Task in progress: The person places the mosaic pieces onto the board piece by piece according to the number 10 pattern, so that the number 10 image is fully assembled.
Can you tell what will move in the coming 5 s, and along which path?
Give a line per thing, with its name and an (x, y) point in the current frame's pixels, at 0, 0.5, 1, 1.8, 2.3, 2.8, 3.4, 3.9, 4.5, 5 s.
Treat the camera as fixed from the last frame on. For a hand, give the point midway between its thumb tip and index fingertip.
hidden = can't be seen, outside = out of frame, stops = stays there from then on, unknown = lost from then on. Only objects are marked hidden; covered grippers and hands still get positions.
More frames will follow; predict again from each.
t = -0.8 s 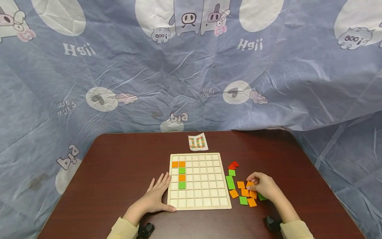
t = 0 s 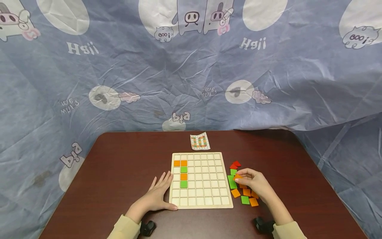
orange square tile: (239, 178) (206, 182) (185, 188) (184, 193) stops
right hand: (242, 177) (211, 181) (191, 188) (189, 192) (190, 192) unknown

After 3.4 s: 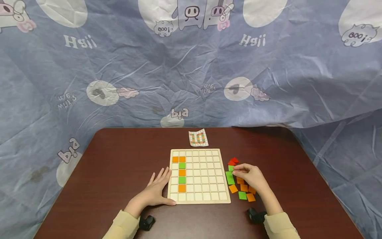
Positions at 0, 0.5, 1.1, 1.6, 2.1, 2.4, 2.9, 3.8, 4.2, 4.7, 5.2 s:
orange square tile: (240, 181) (240, 181) (242, 181) (241, 177) (217, 174) (197, 179) (177, 186) (174, 188) stops
right hand: (239, 171) (244, 181) (246, 182) (244, 179) (221, 175) (202, 179) (183, 185) (180, 188) (181, 183) (205, 171) (227, 173)

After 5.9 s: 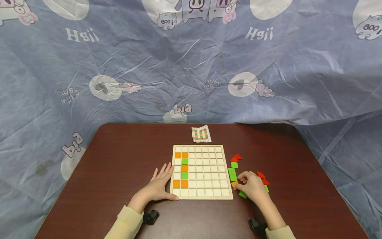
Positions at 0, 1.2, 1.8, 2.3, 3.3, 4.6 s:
orange square tile: (235, 185) (236, 184) (236, 178) (218, 176) (193, 182) (192, 185)
right hand: (243, 184) (243, 186) (241, 180) (224, 176) (198, 182) (204, 173)

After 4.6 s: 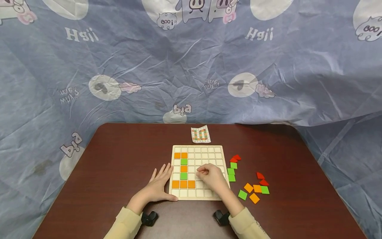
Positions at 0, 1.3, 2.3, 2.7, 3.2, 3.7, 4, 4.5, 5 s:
red quarter-circle tile: (238, 157) (236, 157) (234, 154) (217, 154) (201, 155) stops
right hand: (204, 174) (242, 158) (237, 154) (222, 153) (208, 153) (204, 155) (204, 156) unknown

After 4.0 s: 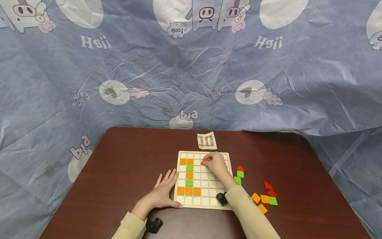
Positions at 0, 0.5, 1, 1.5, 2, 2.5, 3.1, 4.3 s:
green square tile: (241, 174) (241, 174) (241, 174) (241, 174) (241, 174) (241, 172) (240, 172) (209, 165)

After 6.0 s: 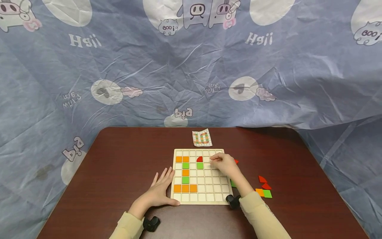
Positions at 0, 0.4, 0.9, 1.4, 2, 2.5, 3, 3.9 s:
green square tile: (234, 176) (234, 176) (233, 175) (234, 176) (235, 176) (234, 173) (222, 166) (202, 171)
right hand: (217, 161) (236, 165) (239, 174) (239, 178) (240, 178) (240, 175) (228, 168) (209, 170)

